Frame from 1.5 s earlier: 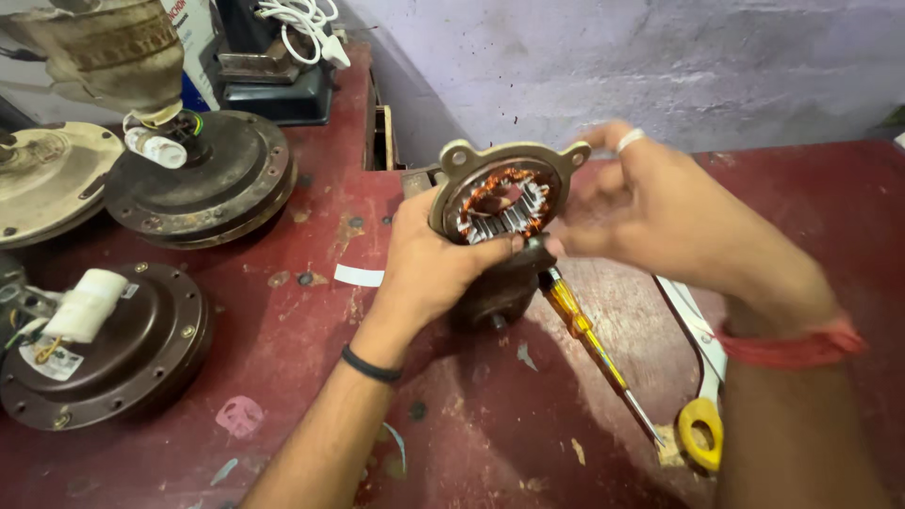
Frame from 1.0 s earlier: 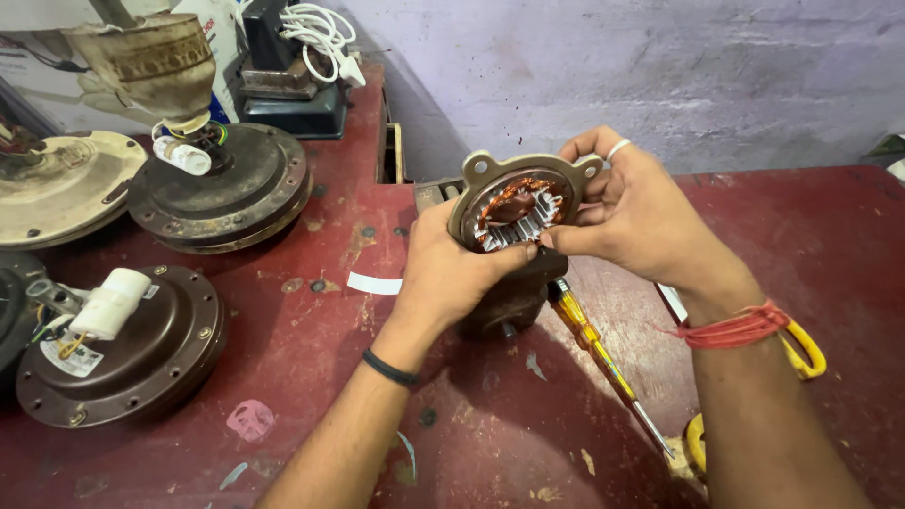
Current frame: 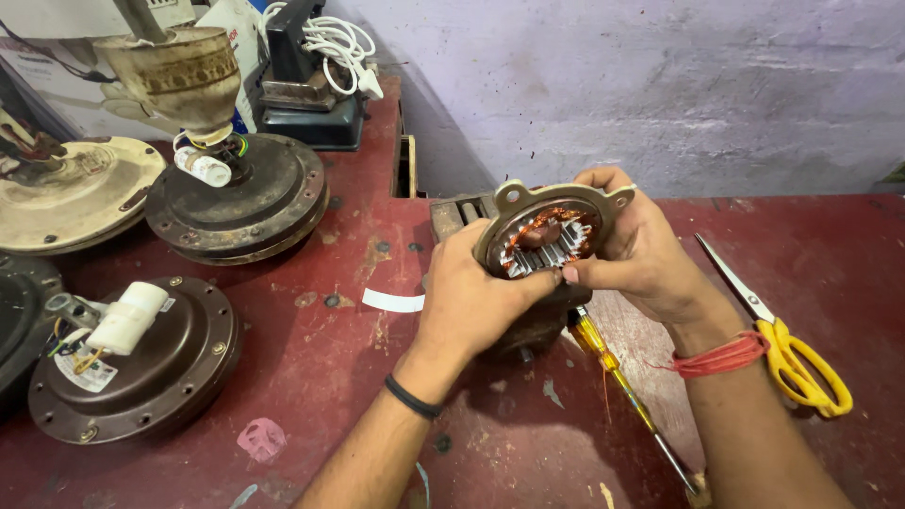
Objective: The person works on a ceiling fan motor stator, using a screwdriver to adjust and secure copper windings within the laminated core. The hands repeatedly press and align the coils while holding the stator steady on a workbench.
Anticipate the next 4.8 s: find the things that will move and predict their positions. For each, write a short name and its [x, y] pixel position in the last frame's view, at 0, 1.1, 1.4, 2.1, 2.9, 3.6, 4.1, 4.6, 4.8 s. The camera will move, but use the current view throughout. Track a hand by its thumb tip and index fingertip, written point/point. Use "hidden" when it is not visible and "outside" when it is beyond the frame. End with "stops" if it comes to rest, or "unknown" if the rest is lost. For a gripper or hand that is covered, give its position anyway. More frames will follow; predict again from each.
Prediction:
left hand: [556, 272]/[532, 240] [552, 267]/[537, 201] [551, 260]/[536, 202] [548, 271]/[543, 225] [555, 270]/[548, 205] [564, 269]/[550, 222] stops
right hand: [564, 273]/[573, 193] [566, 270]/[579, 213] [566, 270]/[581, 217] [571, 271]/[585, 220] [591, 284]/[609, 259] [582, 301]/[599, 311] outside [685, 460]/[703, 441] [601, 338]/[639, 336]

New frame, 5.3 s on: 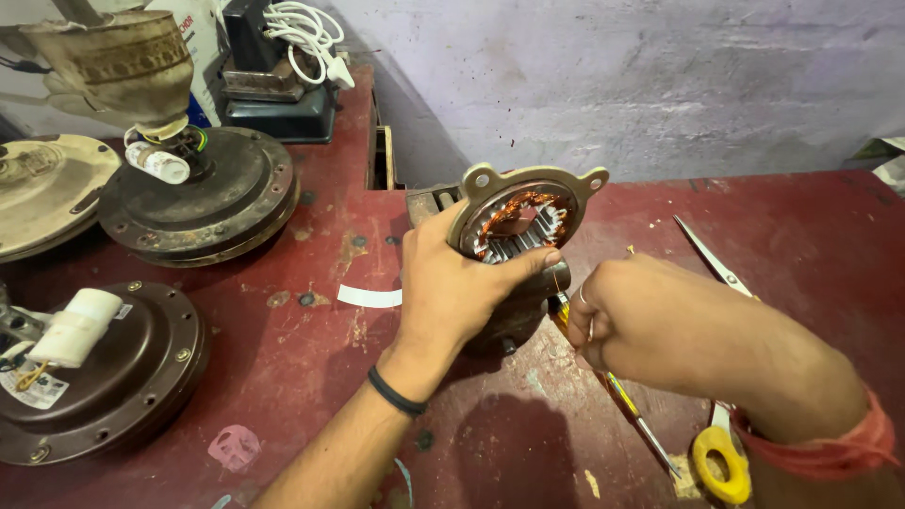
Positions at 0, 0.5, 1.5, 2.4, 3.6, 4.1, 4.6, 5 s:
left hand: [549, 252]/[525, 202] [549, 257]/[529, 200] [536, 265]/[528, 212] [533, 244]/[527, 212] [506, 258]/[518, 230] [525, 261]/[519, 222] [532, 260]/[520, 227] [533, 262]/[527, 219]
right hand: [611, 345]/[603, 346] [608, 297]/[610, 293] [543, 259]/[550, 246] [581, 282]/[562, 263] [554, 265]/[548, 249] [556, 277]/[562, 266] [552, 267]/[557, 254] [560, 274]/[568, 267]

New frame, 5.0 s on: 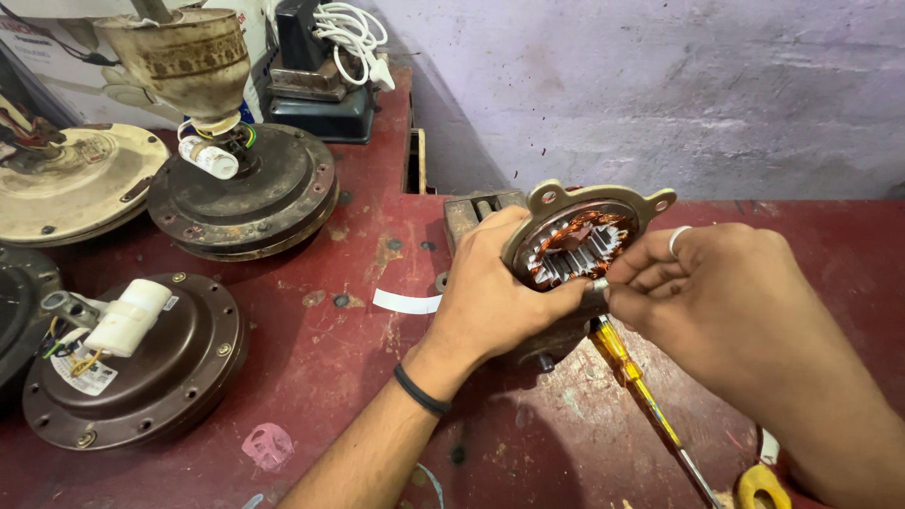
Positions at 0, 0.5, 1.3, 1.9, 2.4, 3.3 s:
right hand: [609, 295]/[617, 288] [607, 282]/[632, 285] [610, 284]/[640, 279] [615, 279]/[650, 259] [607, 279]/[622, 196] [602, 281]/[611, 213]

